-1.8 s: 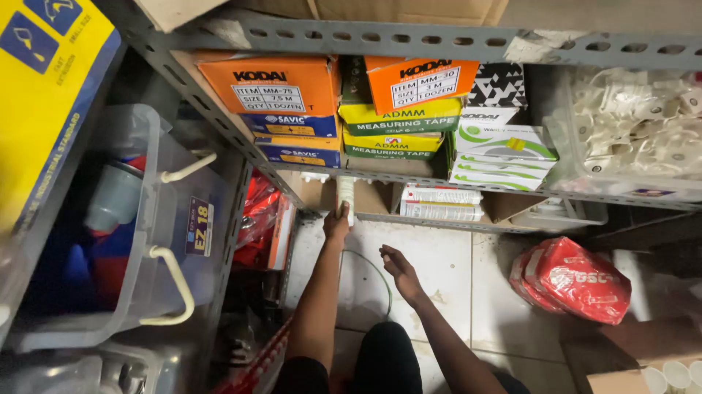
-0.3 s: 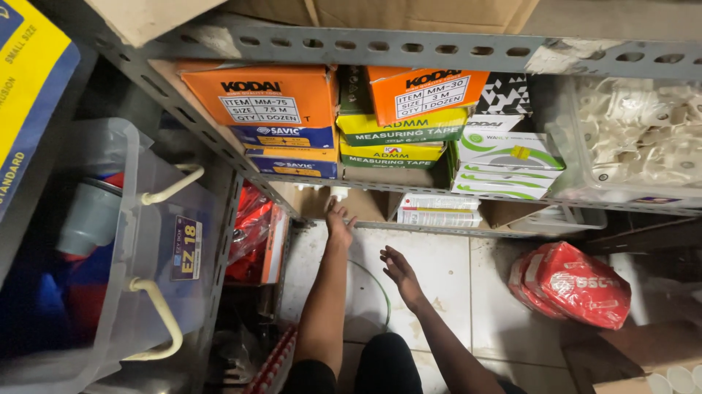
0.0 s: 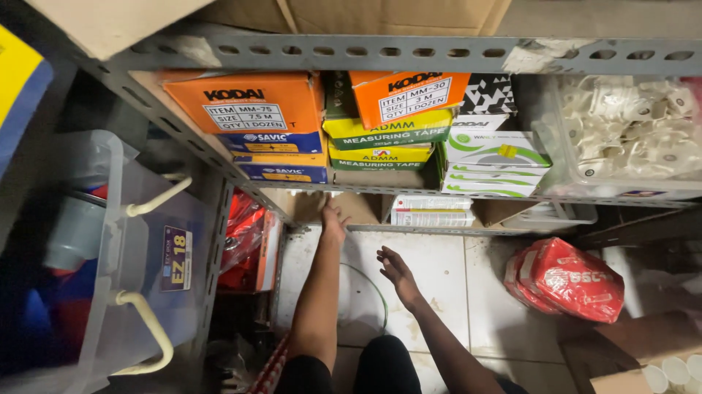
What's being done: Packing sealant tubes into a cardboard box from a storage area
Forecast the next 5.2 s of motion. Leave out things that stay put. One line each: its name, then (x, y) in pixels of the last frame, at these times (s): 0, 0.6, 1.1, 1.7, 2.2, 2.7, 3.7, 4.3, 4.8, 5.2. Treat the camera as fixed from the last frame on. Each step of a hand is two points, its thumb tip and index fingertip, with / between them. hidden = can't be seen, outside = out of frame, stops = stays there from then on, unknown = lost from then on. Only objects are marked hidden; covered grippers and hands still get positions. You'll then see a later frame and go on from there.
left hand: (329, 192)/(330, 194) (328, 207)/(334, 202) (360, 252)/(368, 244) (504, 316)/(509, 312) outside/(624, 391) outside outside outside outside outside
right hand: (384, 258)/(382, 247) (395, 258)/(392, 248) (434, 281)/(427, 268) (562, 353)/(554, 330) outside outside outside outside outside outside

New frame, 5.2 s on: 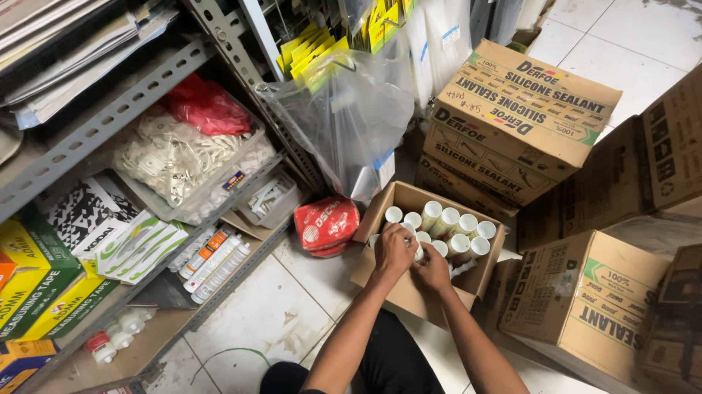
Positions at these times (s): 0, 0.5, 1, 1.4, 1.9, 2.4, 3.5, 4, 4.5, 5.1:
white sealant tube with red label: (414, 241) (412, 244) (411, 244) (411, 245) (412, 245) (411, 239) (364, 235) (336, 235) (285, 250) (207, 313)
left hand: (412, 239)/(409, 241) (410, 238)/(406, 240) (408, 236)/(405, 239) (408, 237)/(405, 240) (409, 234)/(406, 238) (407, 233)/(404, 236) (355, 207)/(342, 187) (347, 245)/(322, 224) (300, 271)/(277, 255) (224, 322)/(202, 316)
right hand: (410, 266)/(419, 244) (413, 266)/(422, 243) (416, 265)/(421, 251) (418, 267)/(421, 254) (416, 269)/(420, 252) (411, 265)/(419, 246) (384, 273)/(383, 258) (353, 277)/(353, 263) (308, 288)/(307, 276) (239, 337)/(238, 328)

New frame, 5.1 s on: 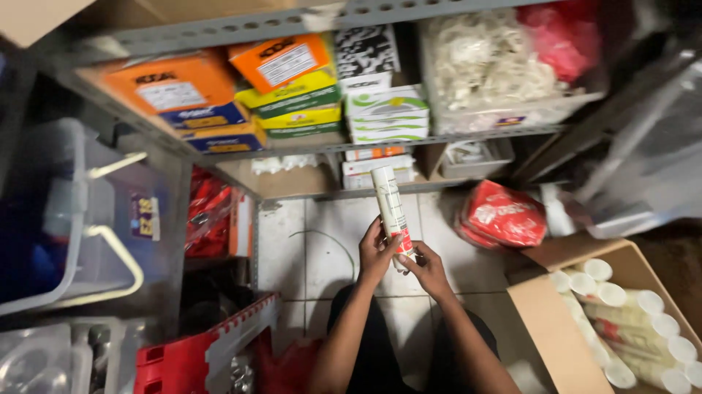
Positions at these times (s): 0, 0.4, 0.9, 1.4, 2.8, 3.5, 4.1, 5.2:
white sealant tube with red label: (392, 216) (332, 212) (304, 185) (291, 186) (280, 179) (273, 170) hidden hidden
left hand: (404, 238)/(385, 214) (344, 232)/(326, 219) (313, 225)/(300, 218) (296, 215)/(288, 214) (278, 185)/(273, 186) (279, 168)/(267, 166) (300, 197)/(296, 195) (513, 281)/(519, 277)
right hand: (398, 257)/(399, 248) (343, 251)/(345, 246) (303, 212)/(314, 221) (294, 206)/(302, 204) (319, 206)/(329, 205) (324, 202)/(332, 203) (333, 202)/(339, 205) (562, 296)/(550, 286)

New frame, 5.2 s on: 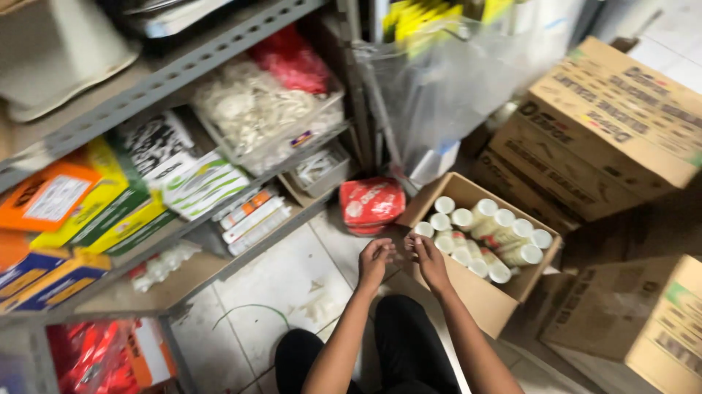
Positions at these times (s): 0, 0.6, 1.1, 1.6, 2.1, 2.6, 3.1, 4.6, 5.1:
white sealant tube with red label: hidden hidden hidden (474, 219) (477, 224) (483, 224) (503, 231) (495, 219) (474, 216)
left hand: (387, 248)/(390, 242) (449, 244)/(451, 238) (452, 239)/(454, 234) (449, 233)/(450, 229) (446, 231)/(448, 227) (446, 233)/(449, 229) (445, 235)/(447, 230) (472, 244)/(466, 231) (459, 256)/(448, 235)
right hand: (418, 238)/(411, 234) (492, 259)/(497, 256) (487, 256)/(489, 242) (473, 226)/(470, 220) (487, 227)/(480, 226) (486, 225)/(490, 222) (502, 224)/(508, 226) (532, 194)/(533, 189) (506, 183)/(503, 168)

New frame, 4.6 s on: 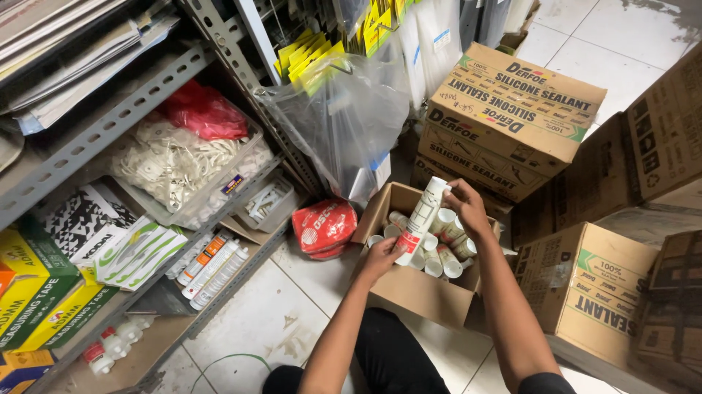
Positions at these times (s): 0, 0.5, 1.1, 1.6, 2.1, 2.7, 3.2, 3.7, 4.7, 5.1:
white sealant tube with red label: (421, 221) (400, 224) (318, 241) (231, 307) (147, 387) (105, 381) (104, 374) (105, 382) (92, 376) hidden
left hand: (409, 249)/(403, 237) (399, 263)/(386, 246) (339, 279)/(321, 266) (257, 331)/(246, 326) (180, 386)/(179, 387) (115, 383)/(121, 386) (97, 382)/(103, 389) outside (108, 368)/(85, 379) (119, 371)/(95, 377)
right hand: (443, 192)/(443, 188) (414, 189)/(411, 175) (319, 227)/(312, 221) (234, 309)/(229, 299) (180, 388)/(172, 378) (173, 375)/(168, 360) (171, 370)/(169, 356) (169, 371)/(167, 362) (175, 362)/(175, 355) (176, 361)/(178, 353)

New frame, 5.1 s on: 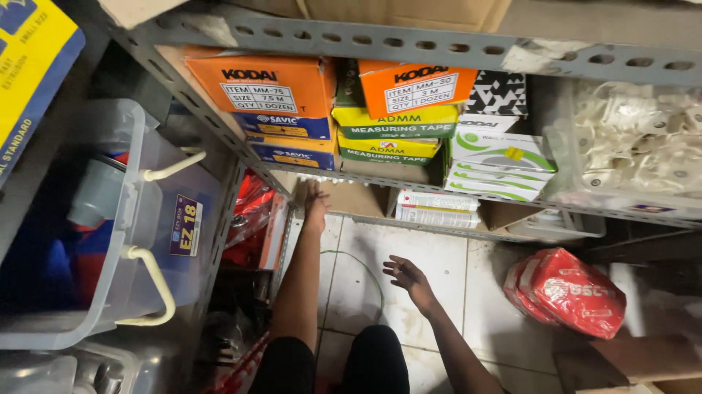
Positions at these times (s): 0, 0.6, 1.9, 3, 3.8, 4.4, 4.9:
left hand: (327, 197)/(313, 180) (451, 291)/(458, 279) outside outside outside outside outside
right hand: (392, 267)/(390, 256) (490, 306)/(487, 289) outside outside outside outside outside

